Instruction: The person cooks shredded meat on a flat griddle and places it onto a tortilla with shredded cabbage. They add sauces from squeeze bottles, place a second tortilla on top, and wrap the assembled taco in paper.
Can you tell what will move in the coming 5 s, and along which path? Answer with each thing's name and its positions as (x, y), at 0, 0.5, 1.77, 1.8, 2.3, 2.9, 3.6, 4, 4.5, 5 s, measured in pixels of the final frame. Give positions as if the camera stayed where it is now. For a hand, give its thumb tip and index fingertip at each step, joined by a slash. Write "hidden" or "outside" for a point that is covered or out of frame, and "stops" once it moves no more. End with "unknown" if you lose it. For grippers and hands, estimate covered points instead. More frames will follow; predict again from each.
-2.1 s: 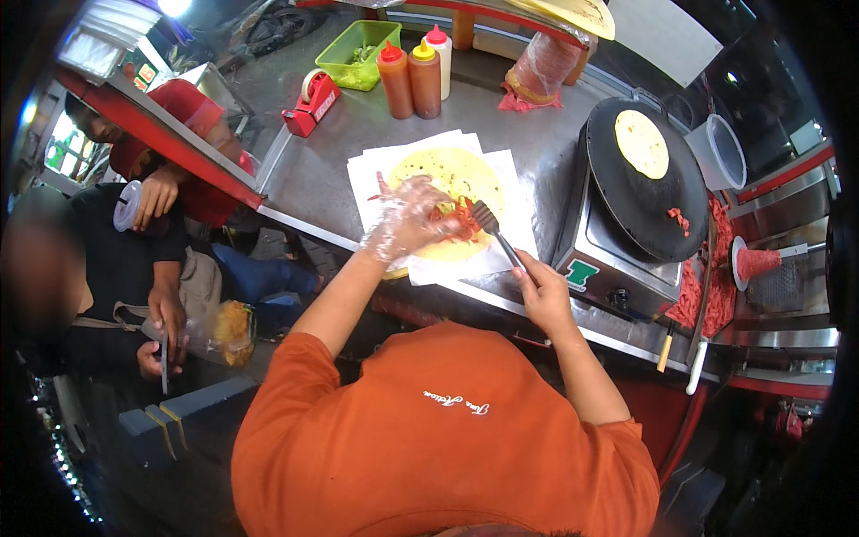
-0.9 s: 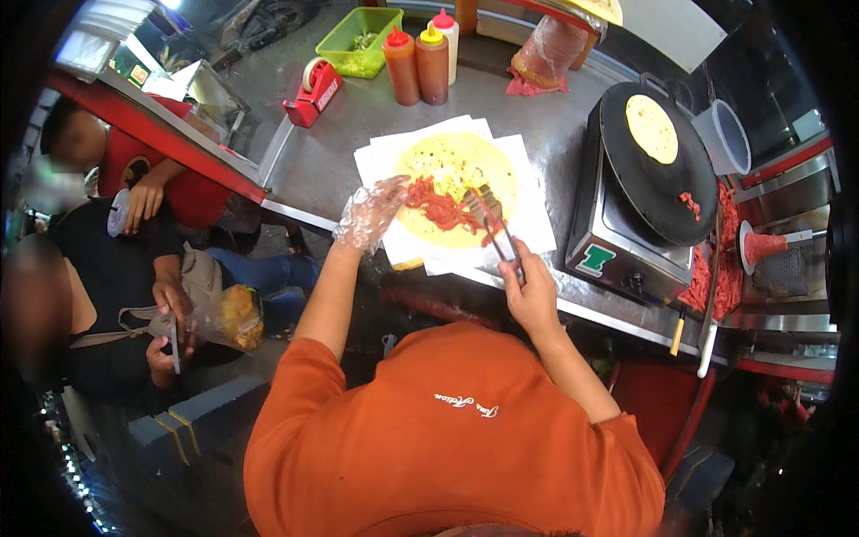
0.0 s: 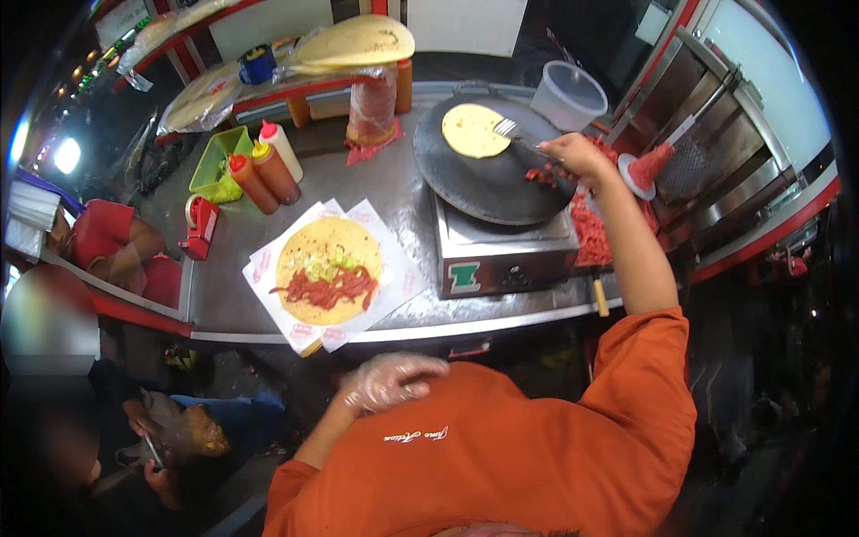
metal tongs: (528, 142) (581, 92) (606, 140) (606, 137) (403, 219) (378, 281) (396, 281) (393, 288) (408, 282) (393, 285)
heap of shredded red meat: (326, 289) (326, 289) (326, 289) (326, 289) (326, 289) (344, 290) (336, 289) (342, 289) (348, 286) (335, 286)
left hand: (430, 397)/(439, 370) (412, 379)/(411, 379) (361, 444)/(364, 446) (351, 441)/(355, 441) (297, 315)/(289, 306) (331, 279)/(328, 271) (290, 293)/(286, 286) (325, 283)/(316, 273) (335, 270)/(336, 268) (353, 278)/(352, 281)
right hand: (540, 146)/(541, 161) (594, 117)/(592, 109) (610, 153)/(607, 142) (614, 149)/(613, 139) (445, 250)/(424, 226) (403, 306)/(396, 286) (420, 308)/(415, 290) (417, 313)/(414, 297) (429, 308)/(427, 291) (417, 312)/(414, 294)

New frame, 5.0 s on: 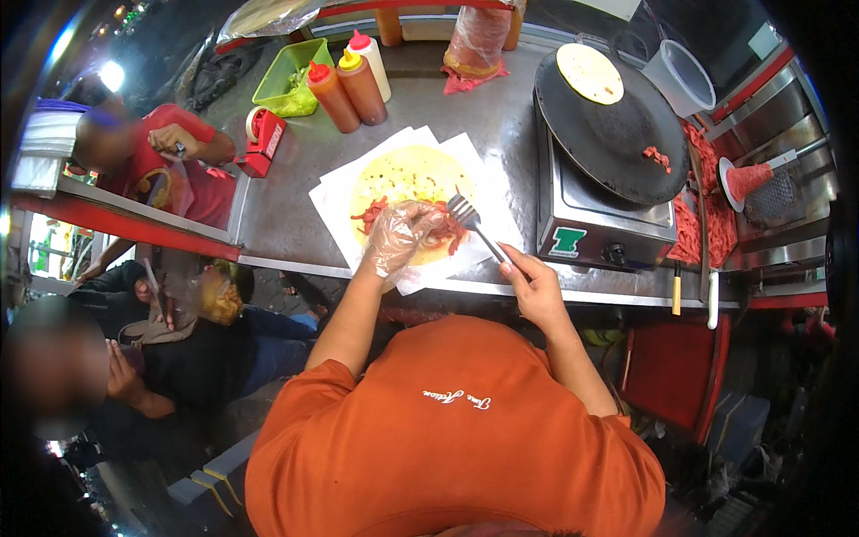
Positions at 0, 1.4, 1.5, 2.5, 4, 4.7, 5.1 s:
metal tongs: (482, 232) (491, 236) (479, 244) (633, 95) (251, 90) (725, 140) (667, 185)
left hand: (441, 218)/(437, 220) (396, 233)/(395, 225) (407, 236)/(404, 228) (448, 252)/(446, 238) (439, 334)/(446, 320) (489, 335)/(497, 327) (535, 331)/(526, 321)
right hand: (503, 267)/(502, 246) (505, 273)/(507, 252) (494, 277)/(497, 255) (645, 104)/(647, 121) (264, 92)/(276, 105) (727, 171)/(724, 158) (685, 203)/(683, 203)

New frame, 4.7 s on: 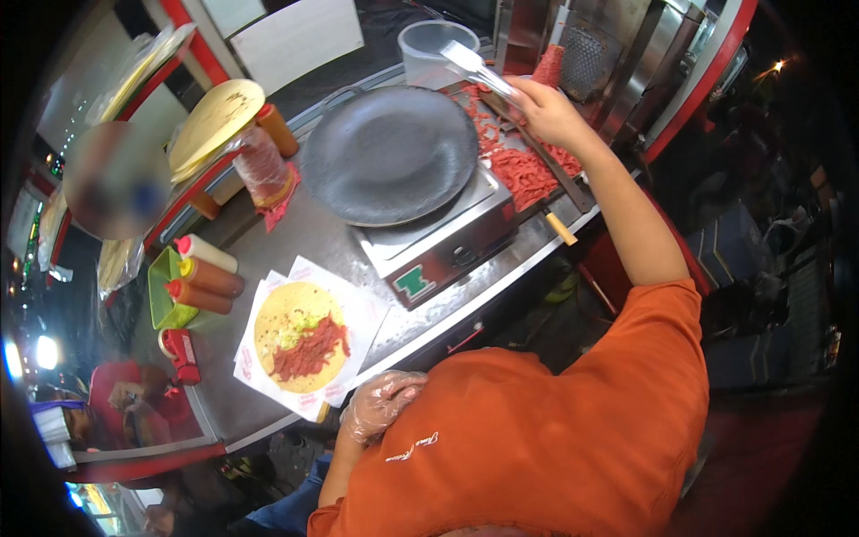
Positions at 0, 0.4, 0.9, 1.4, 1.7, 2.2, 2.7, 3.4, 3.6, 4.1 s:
metal tongs: (483, 72) (481, 150) hidden hidden hidden hidden (533, 159) (508, 134) (499, 121) (516, 120)
large plain tortilla: (216, 125) (216, 125) (216, 125) (216, 125) (216, 125) (216, 125) (219, 118) (221, 111) (227, 98) (375, 148)
left hand: (416, 394)/(421, 382) (460, 358)/(453, 353) (460, 376)/(448, 376) (451, 386)/(442, 387) (447, 397)/(441, 398) (259, 286)/(266, 282) (240, 112)/(232, 106) (202, 123)/(205, 114) (188, 101)/(188, 94) (308, 118)/(300, 101)
right hand: (505, 95)/(497, 86) (510, 148)/(509, 148) (499, 111)/(499, 110) (490, 114)/(492, 116) (485, 119)/(487, 122) (501, 106)/(503, 107) (558, 191)/(557, 176) (518, 153)/(522, 156) (518, 134)/(516, 127) (535, 137)/(531, 125)

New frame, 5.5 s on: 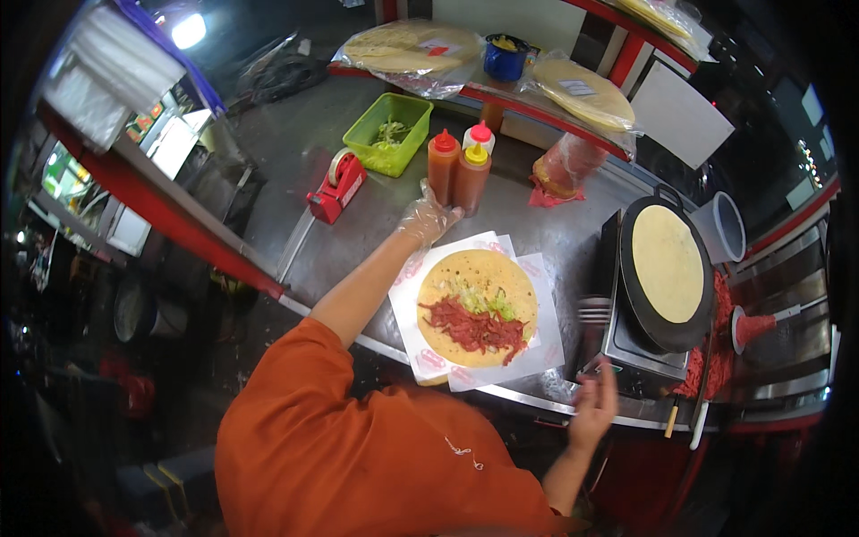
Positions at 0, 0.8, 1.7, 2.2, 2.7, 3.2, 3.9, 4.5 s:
white mayonnaise squeeze bottle: (479, 145) (479, 145) (631, 313) (594, 309) (590, 291) (542, 272) (511, 234) (580, 245)
left hand: (457, 212)/(431, 187) (480, 196)/(427, 154) (431, 452)/(491, 424) (390, 392)/(391, 379) (347, 387)/(350, 384) (338, 384)/(337, 382) (335, 386)/(334, 384) (342, 376)/(339, 374)
right hand: (593, 380)/(603, 362) (535, 226)/(529, 209) (591, 294)/(588, 276) (579, 314)/(593, 303) (583, 284)/(597, 279) (533, 254)/(549, 248) (501, 227)/(513, 224) (569, 238)/(580, 237)

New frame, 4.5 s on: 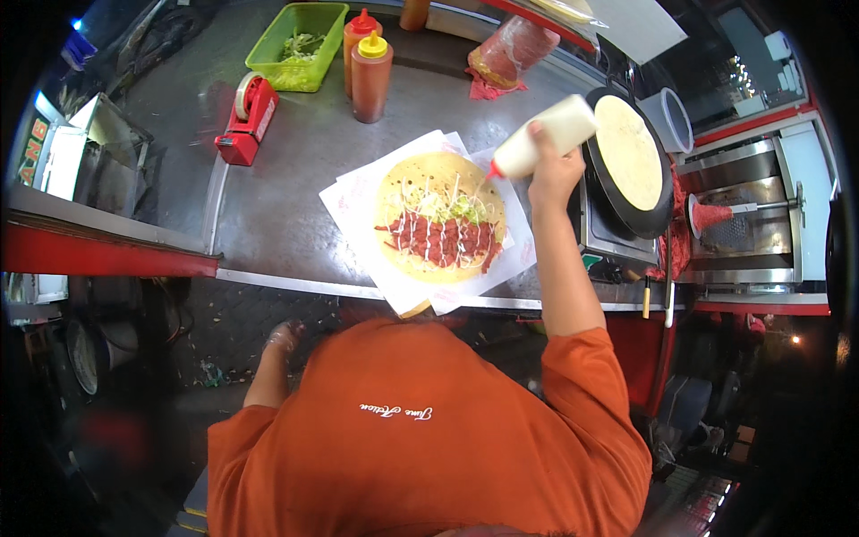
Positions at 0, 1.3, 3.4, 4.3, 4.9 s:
white mayonnaise squeeze bottle: (544, 137) (445, 176) (458, 234) (311, 125) (327, 116)
left hand: (302, 327)/(298, 325) (294, 337)/(288, 333) (484, 181)/(496, 187) (332, 125)/(281, 104) (276, 330)/(250, 306)
right hand: (531, 130)/(540, 128) (427, 170)/(440, 164) (486, 276)/(504, 258) (477, 222)/(467, 207) outside

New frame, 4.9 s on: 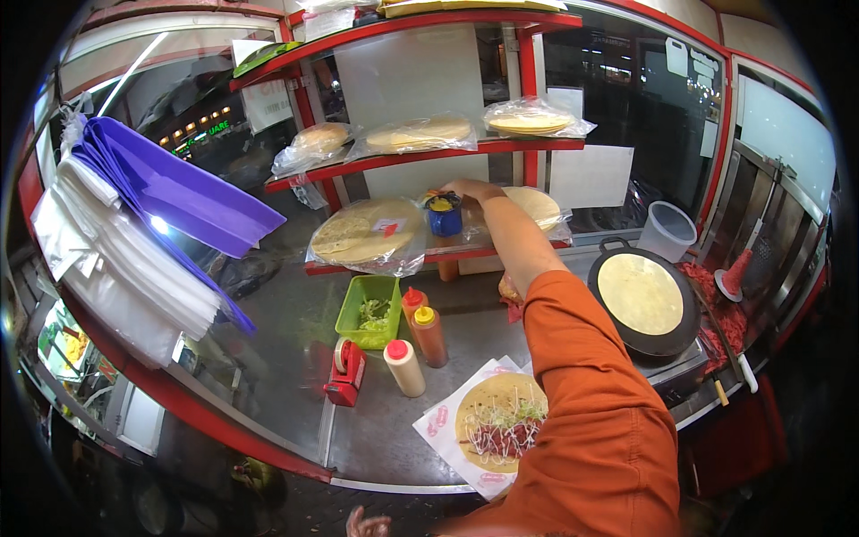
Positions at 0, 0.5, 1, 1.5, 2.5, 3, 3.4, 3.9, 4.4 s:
pack of cheese slices: (443, 196) (489, 199) (514, 421) (632, 371) (660, 357) (640, 354) (638, 356) (613, 351) (522, 193)
wrapped cheese slice: hidden hidden hidden hidden hidden hidden hidden (675, 367) (666, 407)
left hand: (382, 522)/(359, 506) (402, 417)/(405, 385) (492, 386)/(516, 383) (614, 332)/(629, 348) (651, 312)/(672, 332) (638, 317)/(658, 335) (636, 319)/(645, 328) (598, 314)/(614, 324) (485, 193)/(515, 185)
right hand: (440, 189)/(447, 196) (501, 212)/(501, 206) (539, 442)/(537, 425) (660, 392)/(663, 378) (673, 377)/(672, 365) (658, 386)/(668, 374) (661, 382)/(670, 372) (687, 379)/(688, 374) (681, 414)/(676, 413)

